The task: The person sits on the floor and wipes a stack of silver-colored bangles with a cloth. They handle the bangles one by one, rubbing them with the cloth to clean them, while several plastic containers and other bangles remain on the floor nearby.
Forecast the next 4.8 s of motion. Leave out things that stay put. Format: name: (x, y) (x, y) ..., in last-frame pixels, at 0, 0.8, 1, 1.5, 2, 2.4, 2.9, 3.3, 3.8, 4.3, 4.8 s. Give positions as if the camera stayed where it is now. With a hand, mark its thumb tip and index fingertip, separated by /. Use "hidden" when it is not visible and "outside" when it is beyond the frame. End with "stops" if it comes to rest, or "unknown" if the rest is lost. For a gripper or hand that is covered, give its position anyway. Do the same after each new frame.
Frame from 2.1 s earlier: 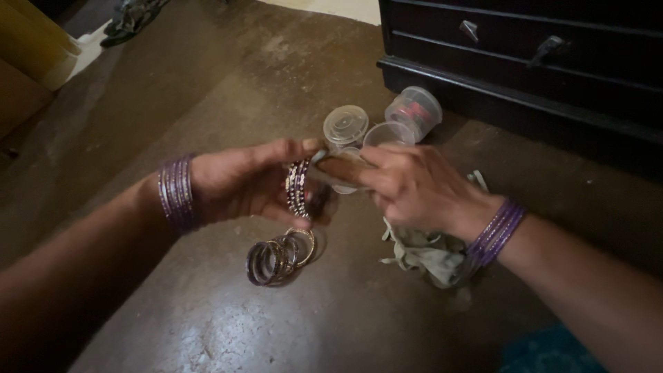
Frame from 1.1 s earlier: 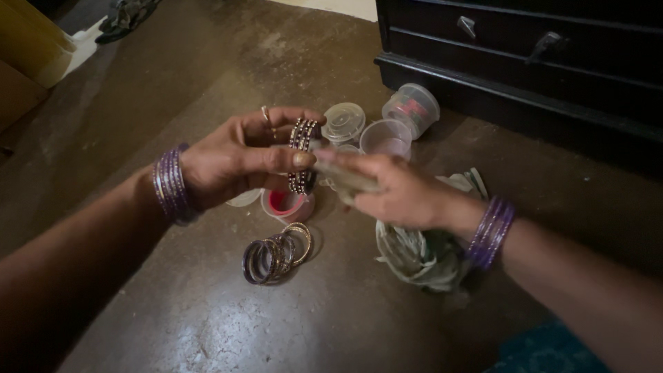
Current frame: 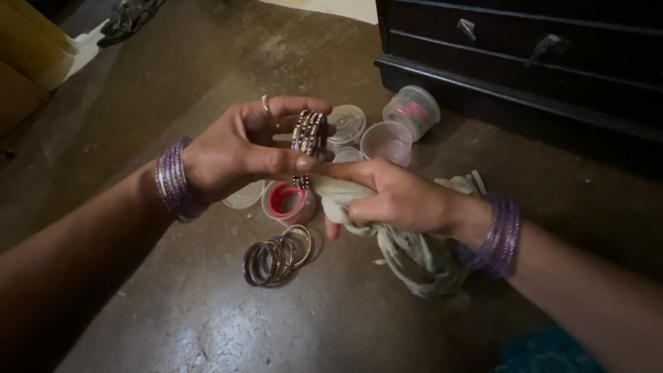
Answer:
stack of silver beaded bangles: (308, 147) (301, 136) (294, 139) (288, 137) (290, 159) (275, 153) (266, 150) (262, 143) (272, 148) (273, 166) (269, 156)
off-white cloth: (412, 238) (413, 236) (402, 220) (407, 226) (414, 236) (410, 234) (403, 229) (404, 226) (401, 227) (403, 234) (401, 243)
left hand: (299, 163)/(326, 109) (291, 155)/(316, 97) (289, 156)/(314, 101) (282, 152)/(305, 95) (282, 176)/(309, 121) (270, 171)/(294, 112) (262, 169)/(285, 112) (253, 155)/(281, 101) (265, 163)/(289, 107) (266, 179)/(288, 126) (258, 169)/(286, 121)
right hand: (353, 217)/(307, 187) (355, 203)/(313, 167) (360, 187)/(308, 143) (346, 185)/(303, 126) (347, 183)/(296, 134) (335, 206)/(284, 151) (330, 199)/(284, 137) (324, 191)/(276, 134) (328, 189)/(278, 127) (325, 198)/(281, 144) (325, 203)/(283, 144)

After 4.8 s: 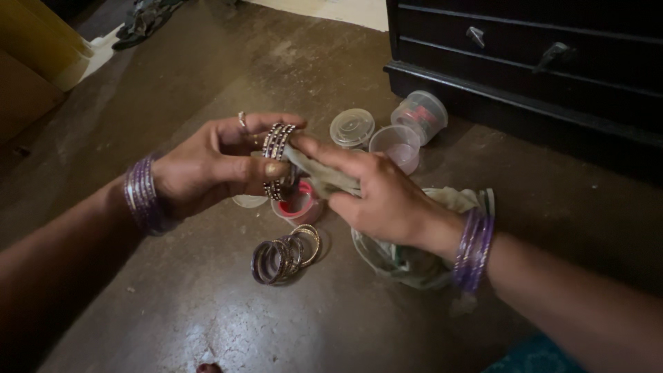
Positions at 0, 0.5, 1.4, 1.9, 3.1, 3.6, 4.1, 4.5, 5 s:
stack of silver beaded bangles: (279, 161) (284, 164) (286, 179) (287, 175) (286, 178) (288, 162) (276, 181) (279, 168) (284, 172)
off-white cloth: (404, 247) (385, 228) (400, 257) (403, 253) (404, 254) (383, 214) (409, 254) (404, 259) (393, 259)
left hand: (269, 173)/(295, 128) (281, 184)/(299, 128) (274, 164)/(305, 155) (279, 162)/(305, 156) (273, 179)/(305, 149) (277, 181)/(304, 127) (268, 162)/(301, 162) (270, 159)/(300, 145) (276, 173)/(300, 138)
right hand: (331, 207)/(292, 149) (340, 186)/(305, 172) (353, 212)/(297, 196) (365, 189)/(304, 169) (360, 196)/(298, 176) (352, 171)/(311, 161) (361, 188)/(293, 178) (347, 201)/(297, 193) (327, 222)/(289, 192)

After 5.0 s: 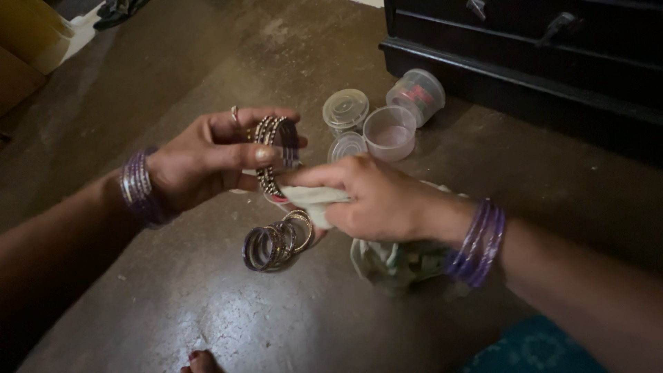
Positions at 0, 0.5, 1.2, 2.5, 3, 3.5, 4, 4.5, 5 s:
stack of silver beaded bangles: (276, 155) (274, 161) (272, 132) (255, 241) (255, 246) (254, 248) (251, 253) (251, 253) (248, 242)
off-white cloth: (392, 247) (371, 237) (386, 222) (394, 234) stops
left hand: (266, 156)/(292, 119) (264, 164)/(297, 127) (267, 141)/(288, 99) (266, 260)/(267, 219) (268, 269)/(270, 224) (262, 270)/(260, 227) (243, 293)/(249, 250) (246, 287)/(253, 265) (248, 265)/(239, 258)
right hand: (322, 208)/(281, 177) (320, 209)/(276, 174) (343, 183)/(300, 160) (375, 183)/(351, 164) (372, 184)/(348, 170) (376, 186)/(353, 169) (377, 187)/(354, 171) stops

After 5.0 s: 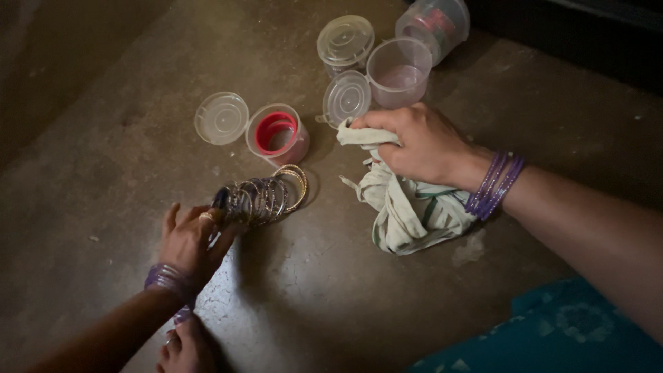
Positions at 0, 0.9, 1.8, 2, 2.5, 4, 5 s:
stack of silver beaded bangles: (234, 204) (262, 190) (247, 175) (235, 184) (206, 215) (231, 154) (282, 175)
bunch of purple and silver bangles: (266, 199) (280, 188) (259, 173) (251, 179) (215, 215) hidden hidden
off-white cloth: (404, 201) (403, 203) (402, 203) (404, 201) (405, 204) (413, 185) (356, 207)
left hand: (236, 229)/(225, 221) (275, 217)/(268, 186) (267, 184)/(244, 160) (220, 176)/(226, 180) (223, 225)/(202, 198) (223, 154)/(244, 160) (210, 134)/(297, 153)
right hand: (383, 147)/(353, 124) (381, 148)/(350, 128) (381, 150)/(350, 130) (384, 150)/(354, 129) (385, 156)/(353, 134) (375, 109)/(344, 85) (343, 147)/(340, 132)

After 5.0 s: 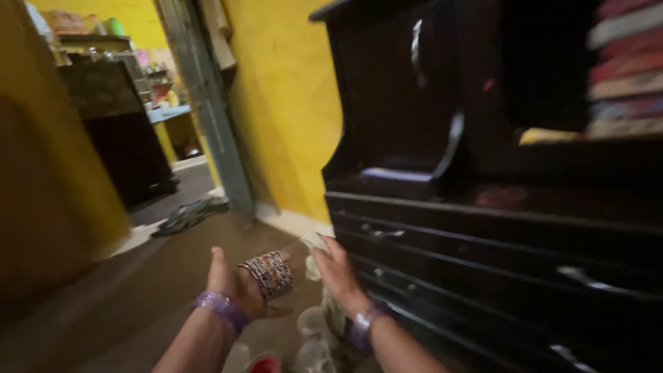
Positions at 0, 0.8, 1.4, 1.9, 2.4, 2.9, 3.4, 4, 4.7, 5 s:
stack of silver beaded bangles: (267, 276) (257, 280) (266, 287) (299, 282) (337, 276) (317, 273) (310, 263) (336, 275) (306, 238) (288, 216)
off-white cloth: (329, 300) (342, 305) (340, 303) (408, 290) (392, 285) (370, 261) (415, 274) (344, 265) (278, 236) (287, 212)
left hand: (212, 247)/(279, 257) (207, 254)/(268, 262) (271, 276)/(284, 274) (350, 313)/(348, 282) (360, 301)/(354, 275) (340, 280)/(337, 274) (326, 264)/(331, 262) (354, 284)/(352, 270) (326, 261)/(327, 239) (306, 231)/(308, 212)
right hand: (315, 250)/(313, 238) (320, 224)/(321, 208) (308, 249)/(305, 228) (306, 284)/(293, 272) (377, 212)/(372, 206) (374, 222)/(376, 194) (387, 296)/(379, 261) (348, 256)/(345, 237) (321, 265)/(291, 220) (303, 202)/(289, 160)

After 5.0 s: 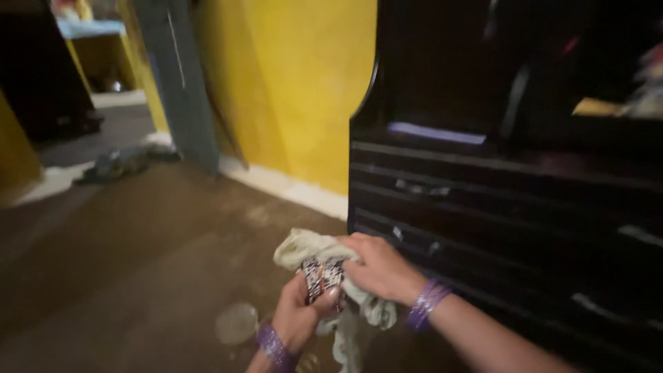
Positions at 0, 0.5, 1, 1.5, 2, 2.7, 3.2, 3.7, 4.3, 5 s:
stack of silver beaded bangles: (322, 281) (303, 232) (315, 254) (333, 297) (330, 293) (338, 307) (339, 306) (341, 306) (336, 304) hidden
off-white cloth: (334, 271) (345, 233) (385, 274) (379, 297) (395, 301) (368, 330) (315, 286) (376, 339) (359, 318) (325, 311)
left hand: (336, 290)/(334, 278) (319, 231)/(320, 221) (311, 226)/(319, 232) (344, 309)/(348, 304) (344, 294)/(349, 307) (338, 292)/(350, 317) (334, 306)/(340, 309) (327, 287)/(345, 303) (323, 286)/(342, 304) (334, 305)/(324, 295)
right hand: (347, 263)/(332, 240) (366, 204)/(351, 176) (378, 242)/(370, 214) (382, 286)/(383, 266) (393, 322)/(385, 312) (368, 297)/(363, 297) (322, 302)/(319, 290) (371, 302)/(366, 302) (363, 290)/(361, 288) (335, 344)/(329, 331)

